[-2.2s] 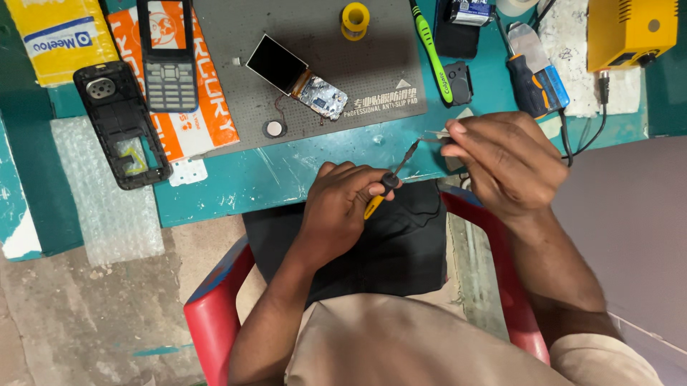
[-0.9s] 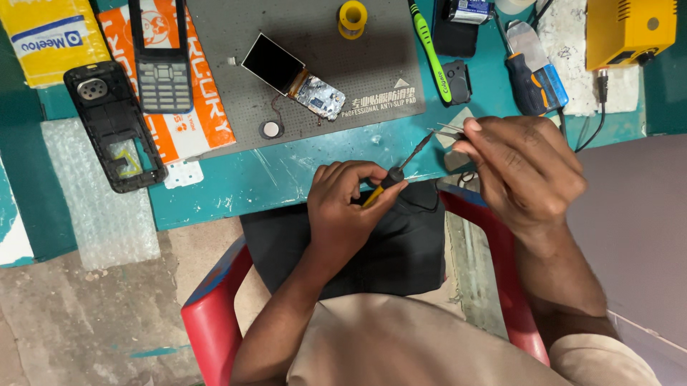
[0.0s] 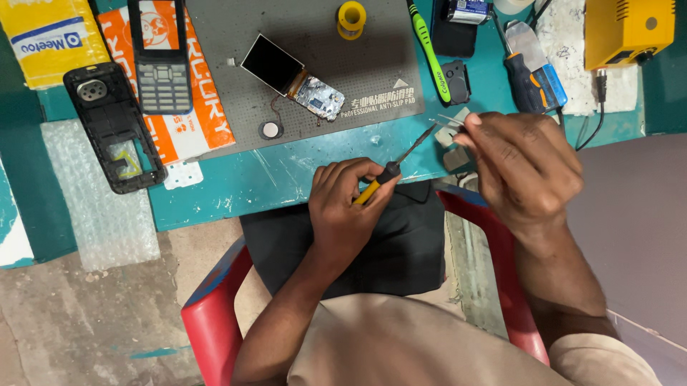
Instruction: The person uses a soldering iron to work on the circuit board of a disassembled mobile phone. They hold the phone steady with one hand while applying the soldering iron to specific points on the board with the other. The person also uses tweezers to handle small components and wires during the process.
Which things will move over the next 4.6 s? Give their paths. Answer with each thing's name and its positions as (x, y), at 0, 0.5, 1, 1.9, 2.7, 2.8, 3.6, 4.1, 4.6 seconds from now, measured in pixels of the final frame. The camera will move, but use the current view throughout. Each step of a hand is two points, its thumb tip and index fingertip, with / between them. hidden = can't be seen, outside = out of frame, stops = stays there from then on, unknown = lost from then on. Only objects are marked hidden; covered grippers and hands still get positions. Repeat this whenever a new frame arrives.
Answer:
yellow-handled soldering iron: (390, 170) (388, 171) (386, 169) (359, 187) (348, 195) (346, 198) (337, 209) (339, 211) (349, 211)
metal tweezers: (464, 127) (461, 126) (461, 119) (406, 148) (368, 142) (379, 135) (382, 158) (371, 152) (411, 88)
left hand: (395, 179)/(378, 173) (391, 178)/(373, 172) (390, 178)/(372, 172) (367, 194)/(347, 189) (356, 200)/(334, 200) (355, 201)/(333, 201) (348, 211)/(326, 212) (351, 213)/(327, 213) (359, 214)/(337, 211)
right hand: (457, 127)/(470, 114) (456, 124)/(469, 114) (459, 119)/(468, 111) (412, 144)/(416, 135) (388, 139)/(388, 128) (392, 137)/(397, 124) (392, 171)/(384, 160) (394, 158)/(380, 151) (442, 81)/(428, 69)

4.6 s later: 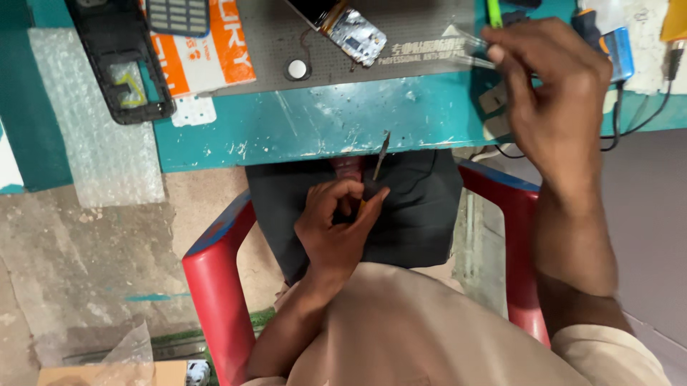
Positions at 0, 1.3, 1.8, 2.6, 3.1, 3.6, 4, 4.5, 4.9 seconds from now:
yellow-handled soldering iron: (372, 190) (423, 215) (442, 222) (586, 201) (539, 198) (523, 201) (522, 202) (532, 207) (596, 177)
metal tweezers: (488, 54) (561, 44) stops
left hand: (382, 194)/(360, 188) (431, 225)/(409, 212) (451, 232)/(428, 214) (597, 226)/(573, 197) (545, 215)/(528, 190) (529, 218)/(516, 194) (527, 219)/(514, 198) (538, 225)/(527, 202) (610, 197)/(579, 172)
right hand: (501, 56)/(490, 40) (408, 214)/(455, 189) (411, 230)/(456, 188) (543, 237)/(566, 224) outside outside outside outside (647, 174)/(637, 160)

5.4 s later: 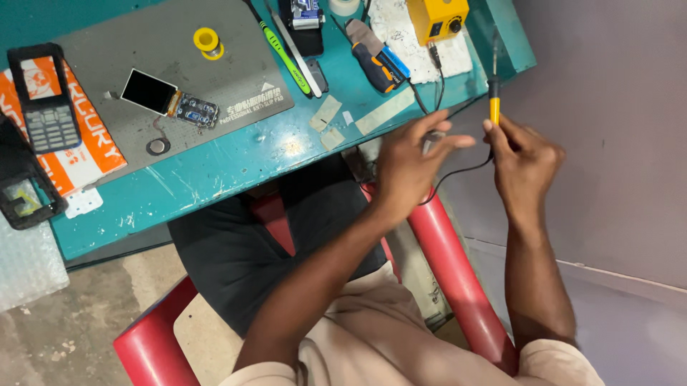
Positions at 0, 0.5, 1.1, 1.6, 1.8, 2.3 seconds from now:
yellow-handled soldering iron: (494, 90) (477, 65) (472, 55) (466, 45) (465, 42) (472, 34)
left hand: (461, 141)/(445, 115) (318, 151)/(319, 144) (299, 146)/(304, 138) (296, 168)/(300, 160) (297, 190)/(298, 181) (286, 223)/(288, 216)
right hand: (488, 124)/(497, 114) (478, 93)/(485, 83) (473, 86)/(483, 75) (471, 78)/(484, 68) (468, 77)/(478, 71) (484, 65)/(484, 62)

